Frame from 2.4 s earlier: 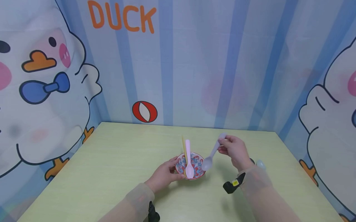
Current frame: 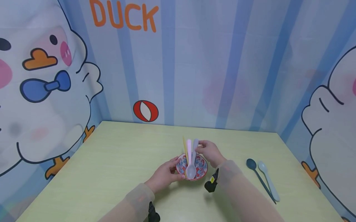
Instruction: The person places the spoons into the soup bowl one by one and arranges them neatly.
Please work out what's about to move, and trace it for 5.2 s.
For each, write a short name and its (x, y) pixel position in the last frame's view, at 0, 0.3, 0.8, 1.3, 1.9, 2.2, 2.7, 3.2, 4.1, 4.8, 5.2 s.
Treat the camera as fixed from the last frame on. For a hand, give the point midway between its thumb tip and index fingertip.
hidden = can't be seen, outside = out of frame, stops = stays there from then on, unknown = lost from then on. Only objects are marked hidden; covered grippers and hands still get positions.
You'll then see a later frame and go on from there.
right hand: (194, 143) (194, 143) (194, 145) (196, 144) (203, 144) (207, 145) (212, 148) (221, 152) (235, 158) (250, 164) (258, 173)

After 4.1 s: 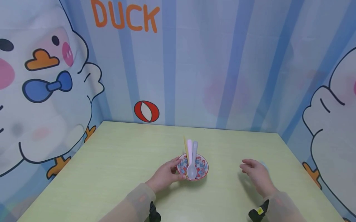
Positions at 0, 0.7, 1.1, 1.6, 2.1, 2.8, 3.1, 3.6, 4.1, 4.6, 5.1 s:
dark teal long-handled spoon: (261, 177) (261, 177) (261, 177) (264, 179) (263, 180) (258, 177) (256, 176) (254, 169) (252, 163) (249, 160) (243, 152)
right hand: (236, 158) (251, 165) (259, 174) (260, 182) (260, 184) unknown

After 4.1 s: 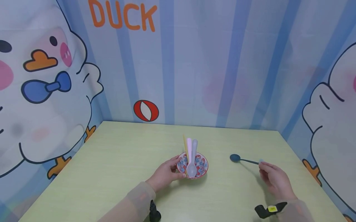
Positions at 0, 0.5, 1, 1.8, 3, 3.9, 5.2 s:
dark teal long-handled spoon: (249, 161) (246, 158) (240, 150) (218, 146) (200, 154) (197, 157) (197, 158)
right hand: (253, 158) (251, 151) (246, 140) (225, 132) (204, 138) (199, 141) (210, 146)

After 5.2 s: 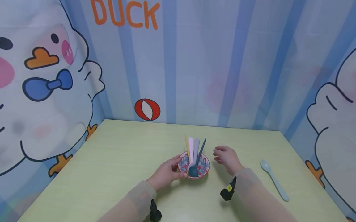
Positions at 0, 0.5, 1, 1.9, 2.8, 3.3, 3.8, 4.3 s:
light blue plastic spoon: (275, 180) (275, 180) (275, 180) (275, 180) (273, 180) (271, 178) (267, 176) (262, 171)
right hand: (212, 146) (229, 151) (245, 156) (271, 174) (272, 186) (269, 186) (266, 182) (261, 175)

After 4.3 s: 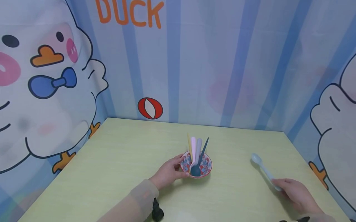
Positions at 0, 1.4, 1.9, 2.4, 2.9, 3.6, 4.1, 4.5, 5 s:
light blue plastic spoon: (266, 172) (256, 162) (253, 159) (245, 153) (237, 150) (223, 147) (218, 149) (213, 153) (209, 157)
right hand: (264, 176) (259, 156) (258, 149) (249, 142) (239, 137) (226, 135) (221, 136) (217, 139) (212, 143)

